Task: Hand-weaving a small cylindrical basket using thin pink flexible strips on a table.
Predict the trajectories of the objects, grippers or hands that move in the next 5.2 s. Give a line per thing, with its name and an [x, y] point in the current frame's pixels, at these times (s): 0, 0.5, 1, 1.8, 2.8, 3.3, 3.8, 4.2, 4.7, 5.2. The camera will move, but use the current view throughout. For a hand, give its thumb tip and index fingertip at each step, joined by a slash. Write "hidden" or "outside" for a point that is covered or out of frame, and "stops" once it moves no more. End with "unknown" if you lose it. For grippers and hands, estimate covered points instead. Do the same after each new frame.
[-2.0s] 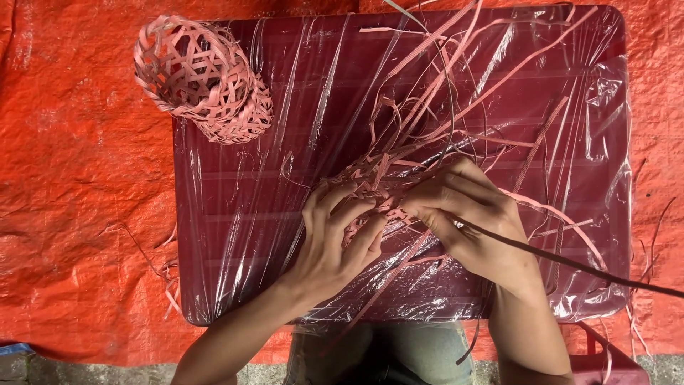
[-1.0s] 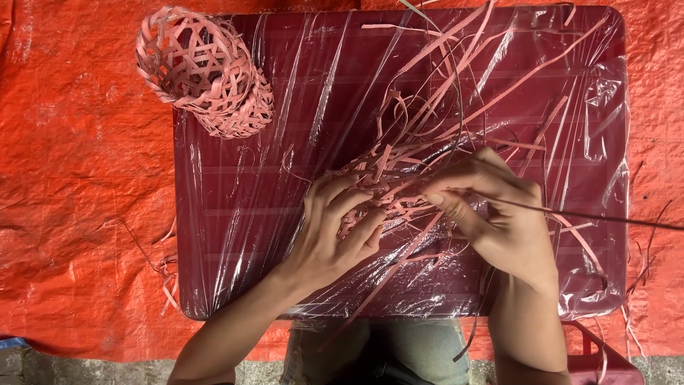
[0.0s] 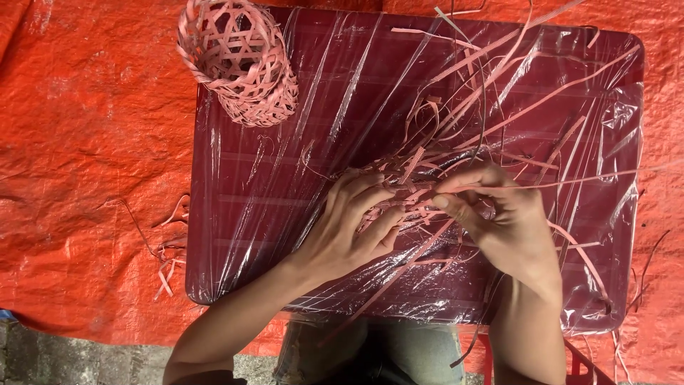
partly woven pink basket with long loose ends: [398, 198] [397, 197] [393, 189] [382, 193] [398, 205] [399, 205] [388, 211] [388, 212] [378, 206] [380, 209]
left hand: [395, 218]/[400, 203] [397, 225]/[388, 206] [392, 220]/[377, 200] [377, 213]/[375, 197] [398, 229]/[386, 214] [402, 227]/[387, 210] [395, 220]/[380, 203] [399, 225]/[384, 207] [393, 225]/[374, 194] [389, 219]/[371, 200]
right hand: [443, 205]/[441, 195] [435, 208]/[435, 189] [441, 204]/[443, 188] [420, 205]/[421, 193] [431, 209]/[438, 200] [424, 211]/[439, 219] [419, 210]/[426, 198] [414, 203]/[416, 201] [453, 202]/[445, 196] [435, 209]/[432, 195]

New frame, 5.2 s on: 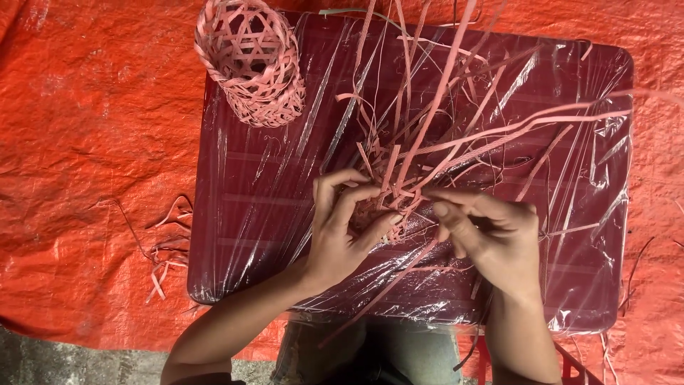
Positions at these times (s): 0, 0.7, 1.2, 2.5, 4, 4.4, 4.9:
partly woven pink basket with long loose ends: [387, 205] [400, 211] [398, 210] [387, 212] [401, 209] stops
left hand: [395, 216]/[378, 196] [407, 230]/[394, 211] [387, 214]/[373, 188] [395, 217]/[389, 187] [404, 224]/[387, 185] [406, 224]/[389, 186] [399, 220]/[388, 176]
right hand: [441, 206]/[437, 192] [436, 213]/[440, 208] [486, 202]/[482, 202] [420, 201]/[417, 196] [429, 195]/[441, 190] [422, 196]/[440, 193] [422, 197]/[439, 191]

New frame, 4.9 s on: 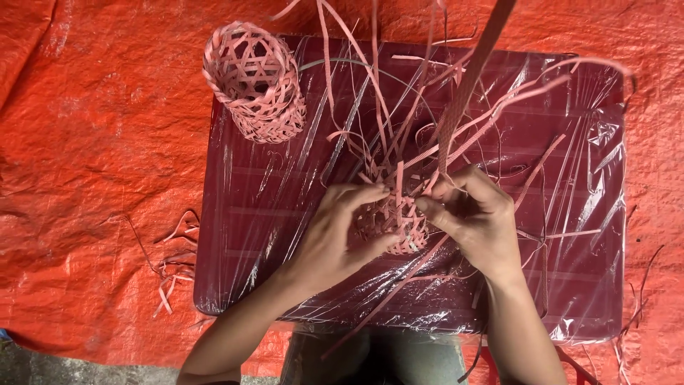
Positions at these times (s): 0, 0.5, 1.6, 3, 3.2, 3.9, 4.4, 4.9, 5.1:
partly woven pink basket with long loose ends: [395, 219] [383, 229] [403, 228] [408, 227] [405, 229] [398, 225] stops
left hand: [391, 231]/[379, 189] [367, 223]/[371, 201] [394, 213]/[410, 208] [401, 206]/[411, 195] [398, 209]/[415, 207] [413, 200]/[431, 191] [400, 215]/[412, 200] [403, 222]/[418, 212] [403, 223]/[422, 209]
right hand: [414, 209]/[430, 203] [401, 229]/[416, 221] [410, 218]/[414, 212] [415, 218]/[420, 212] [416, 221]/[423, 213] [413, 210]/[416, 201] [414, 213]/[419, 210] stops

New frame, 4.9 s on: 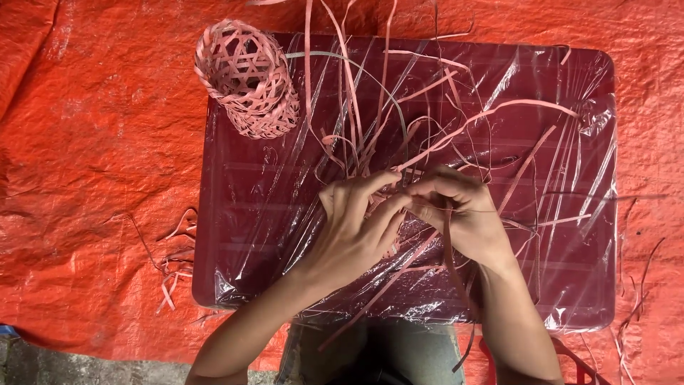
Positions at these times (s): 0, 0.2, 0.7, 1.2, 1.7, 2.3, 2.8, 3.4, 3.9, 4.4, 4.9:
partly woven pink basket with long loose ends: [387, 216] [388, 216] [386, 227] [395, 230] [389, 193] [399, 199] [403, 203] [404, 217] [405, 226] [403, 232] [398, 218]
left hand: [394, 212]/[408, 201] [394, 213]/[411, 198] [360, 215]/[384, 190] [378, 206]/[349, 159] [387, 200]/[346, 138] [380, 179]/[320, 115] [395, 189]/[416, 143] [392, 187]/[406, 174] [400, 201]/[414, 199] [401, 204]/[418, 196] [393, 189]/[412, 173]
right hand: [406, 208]/[404, 201] [407, 205]/[405, 197] [403, 202]/[402, 208] [429, 200]/[431, 196] [436, 175]/[457, 168] [415, 183]/[417, 177] [411, 180]/[412, 175] [399, 193]/[400, 190] [399, 201]/[402, 206] [406, 216]/[402, 211] [407, 198]/[411, 193]

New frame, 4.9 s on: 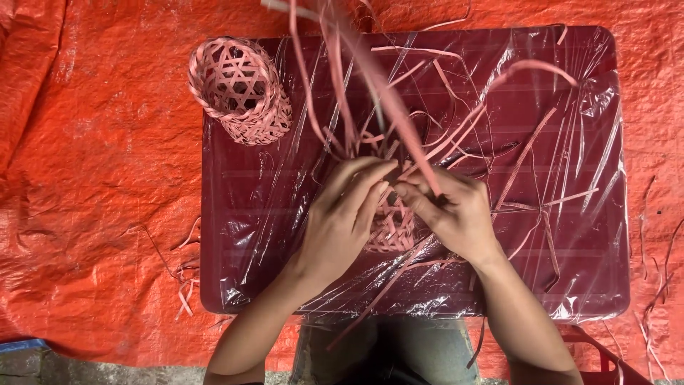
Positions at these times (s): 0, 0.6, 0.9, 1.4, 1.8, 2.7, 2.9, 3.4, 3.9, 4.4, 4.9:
partly woven pink basket with long loose ends: [389, 216] [386, 202] [383, 201] [365, 192] [366, 196] [376, 195] [387, 200] [392, 208] [393, 207] stops
long thin pink weaving strip: hidden hidden hidden hidden hidden hidden [536, 143] [545, 151] [561, 185] [566, 176] [568, 177]
left hand: [380, 187]/[397, 171] [392, 184]/[382, 176] [384, 183]/[373, 180] [346, 159]/[339, 156] [343, 155]/[338, 152] [353, 156]/[348, 151] [362, 162]/[357, 158] [369, 170]/[366, 161] [368, 169]/[366, 164] [369, 172]/[368, 169] [375, 176]/[372, 167]
right hand: [398, 195]/[401, 189] [399, 193]/[396, 190] [392, 197]/[396, 181] [466, 181]/[465, 165] [630, 165]/[588, 156] [551, 278]/[575, 294] [492, 168]/[482, 167] [467, 168]/[475, 156] [464, 170]/[469, 170] [444, 187]/[448, 175] [442, 189]/[449, 175]

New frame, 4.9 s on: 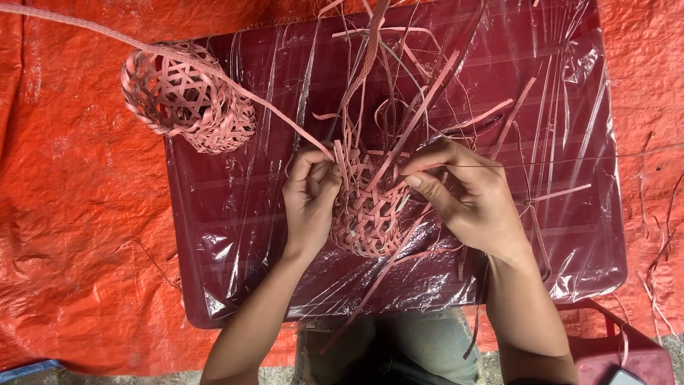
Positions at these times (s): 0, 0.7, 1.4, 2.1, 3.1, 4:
partly woven pink basket with long loose ends: [369, 210] [369, 211] [366, 210] [357, 199] [338, 197] [342, 192]
long thin pink weaving strip: [540, 163] [527, 158] [506, 148] hidden hidden hidden
left hand: [341, 176]/[336, 167] [343, 176]/[335, 167] [338, 174]/[330, 166] [328, 170]/[321, 164] [317, 167]/[304, 156] [322, 165]/[312, 155]
right hand: [410, 186]/[413, 172] [408, 187]/[402, 175] [395, 191]/[409, 164] [407, 161]/[417, 151] [392, 164]/[393, 156] [484, 142]/[480, 146]

